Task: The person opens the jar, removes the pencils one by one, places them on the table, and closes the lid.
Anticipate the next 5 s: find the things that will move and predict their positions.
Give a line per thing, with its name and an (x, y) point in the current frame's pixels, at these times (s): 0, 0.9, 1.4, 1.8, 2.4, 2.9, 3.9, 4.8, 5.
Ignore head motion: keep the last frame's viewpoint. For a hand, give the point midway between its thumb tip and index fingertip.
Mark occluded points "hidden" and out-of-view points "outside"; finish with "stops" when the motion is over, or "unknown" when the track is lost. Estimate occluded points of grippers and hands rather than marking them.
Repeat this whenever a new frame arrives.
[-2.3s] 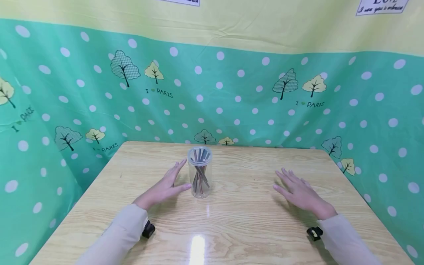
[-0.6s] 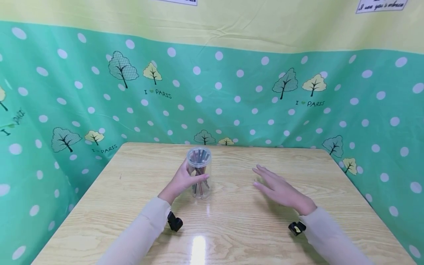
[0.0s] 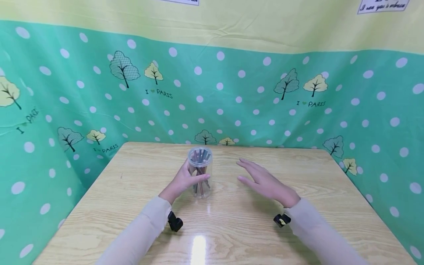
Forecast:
right hand: (236, 170) (208, 160) (195, 158) (194, 157) (195, 157) (197, 154) (195, 159) (199, 157) (200, 156)

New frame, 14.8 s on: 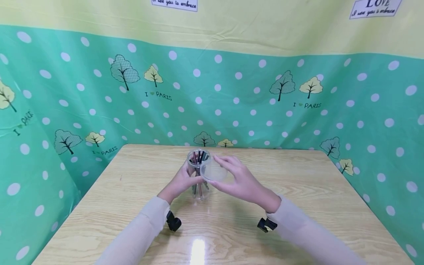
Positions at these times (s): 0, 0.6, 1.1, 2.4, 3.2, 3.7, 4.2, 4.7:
clear round plastic jar lid: (213, 169) (217, 189) (215, 205) (210, 210) stops
right hand: (210, 170) (215, 191) (212, 206) (207, 211) (209, 197) (209, 186) (210, 174) (204, 167)

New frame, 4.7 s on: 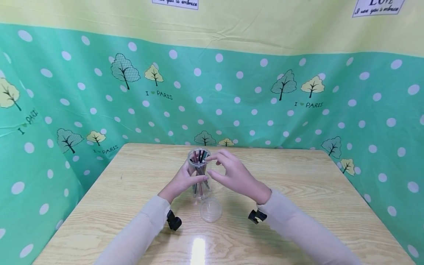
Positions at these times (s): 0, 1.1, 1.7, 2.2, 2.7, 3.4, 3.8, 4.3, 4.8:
dark pencil: hidden hidden hidden (201, 166) (203, 160) (215, 148) (227, 141) (240, 149) (247, 162)
right hand: (204, 167) (194, 164) (194, 162) (196, 155) (205, 142) (228, 129) (246, 122) (254, 122) (252, 131)

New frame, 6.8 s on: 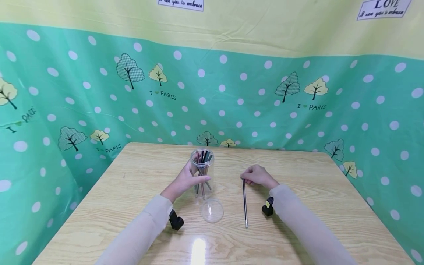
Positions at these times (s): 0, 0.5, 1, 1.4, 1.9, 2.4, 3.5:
right hand: (240, 178) (241, 178) (241, 179) (240, 179) (241, 176) (238, 167) (212, 158)

